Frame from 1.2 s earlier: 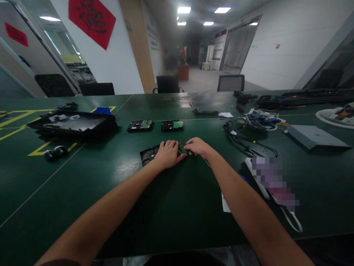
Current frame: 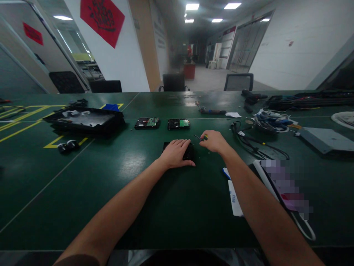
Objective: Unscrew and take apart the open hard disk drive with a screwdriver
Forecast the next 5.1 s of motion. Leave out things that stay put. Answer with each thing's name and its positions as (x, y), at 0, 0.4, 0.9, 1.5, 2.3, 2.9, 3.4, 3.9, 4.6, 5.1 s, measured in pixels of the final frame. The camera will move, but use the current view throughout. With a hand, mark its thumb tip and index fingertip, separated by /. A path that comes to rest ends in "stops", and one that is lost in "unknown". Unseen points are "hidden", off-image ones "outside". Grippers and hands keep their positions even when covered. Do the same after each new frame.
green circuit board: (199, 137) (197, 142) (193, 145) (187, 151) stops
yellow and black screwdriver: (212, 145) (216, 147) (212, 151) (209, 155) (199, 145) (214, 144) (216, 148) (209, 145) (206, 147) (207, 148)
left hand: (196, 165)/(192, 140) (191, 161)/(180, 142) (183, 162)/(181, 150) (180, 162)/(181, 155) (183, 165)/(185, 155) stops
right hand: (201, 142)/(201, 138) (200, 139)/(199, 139) (195, 145)/(194, 133) (188, 150)/(191, 141) (189, 152)/(194, 147) (203, 136)/(202, 136) (209, 152)/(209, 150) (203, 151)/(203, 152) (200, 151)/(200, 152) (201, 155)/(202, 153)

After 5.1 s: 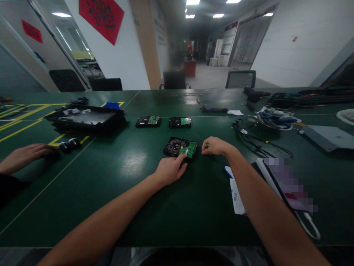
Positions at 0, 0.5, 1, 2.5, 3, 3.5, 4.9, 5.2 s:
green circuit board: (188, 150) (189, 150) (188, 150) (188, 150) (188, 150) (189, 149) (181, 152) (177, 150)
left hand: (186, 164)/(186, 155) (186, 164)/(186, 155) (186, 164)/(186, 156) (186, 164)/(186, 155) (185, 164)/(186, 155) (183, 161)/(183, 155) (181, 158)/(178, 149) (175, 155)/(176, 148)
right hand: (203, 153)/(203, 152) (204, 151)/(204, 150) (208, 148)/(207, 149) (206, 150)/(206, 149) (206, 148)/(206, 149) (207, 147)/(206, 147) (200, 151)/(200, 151) (207, 147)/(208, 147)

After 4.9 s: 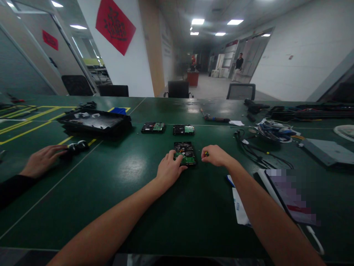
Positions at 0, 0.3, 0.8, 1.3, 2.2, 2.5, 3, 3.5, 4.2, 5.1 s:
black hard disk drive: (185, 154) (184, 151) (184, 152) (183, 152) (184, 152) (183, 152) (184, 152) (184, 151) (185, 155) (197, 172)
green circuit board: (186, 159) (182, 157) (184, 158) (178, 156) (178, 156) (178, 156) (179, 156) (179, 156) (178, 155) (188, 167)
yellow and black screwdriver: (207, 154) (215, 152) (214, 153) (213, 152) hidden hidden (215, 149) (213, 150) hidden (196, 154)
left hand: (186, 165)/(182, 156) (180, 162)/(181, 156) (193, 164)/(181, 156) (183, 164)/(177, 155) (183, 164)/(177, 155) (183, 164)/(178, 154) (182, 164)/(178, 153) (182, 164)/(179, 153) (176, 166)/(179, 154) (185, 185)/(191, 168)
right hand: (204, 160)/(204, 159) (211, 156)/(211, 156) (209, 159)/(210, 159) (209, 155)/(210, 156) (203, 152)/(205, 153) (209, 152)/(209, 153) (211, 153)/(210, 154) (207, 153)/(207, 153) (210, 152)/(211, 152) (193, 157)/(191, 158)

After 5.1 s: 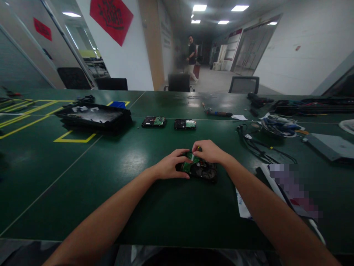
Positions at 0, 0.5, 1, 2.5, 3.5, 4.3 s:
green circuit board: (190, 162) (189, 163) (191, 162) (198, 157) (204, 158) hidden
yellow and black screwdriver: (199, 149) (199, 149) (202, 147) (216, 140) (221, 138) (225, 139)
left hand: (187, 180)/(193, 163) (187, 179)/(193, 163) (187, 179)/(193, 163) (198, 192)/(199, 158) (201, 189)/(205, 159) unknown
right hand: (195, 152)/(193, 153) (192, 153)/(190, 153) (198, 149)/(196, 148) (213, 143)/(217, 128) (217, 142)/(225, 127) (219, 143)/(231, 129)

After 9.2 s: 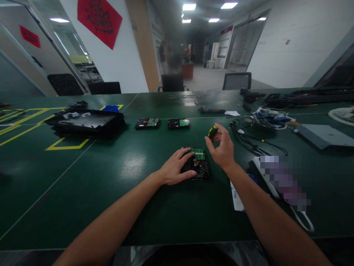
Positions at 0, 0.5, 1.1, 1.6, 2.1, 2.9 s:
left hand: (194, 174)/(196, 152) (184, 156)/(188, 151) (184, 157)/(187, 151) (188, 163)/(188, 151) (187, 185)/(188, 151) (188, 185)/(188, 151)

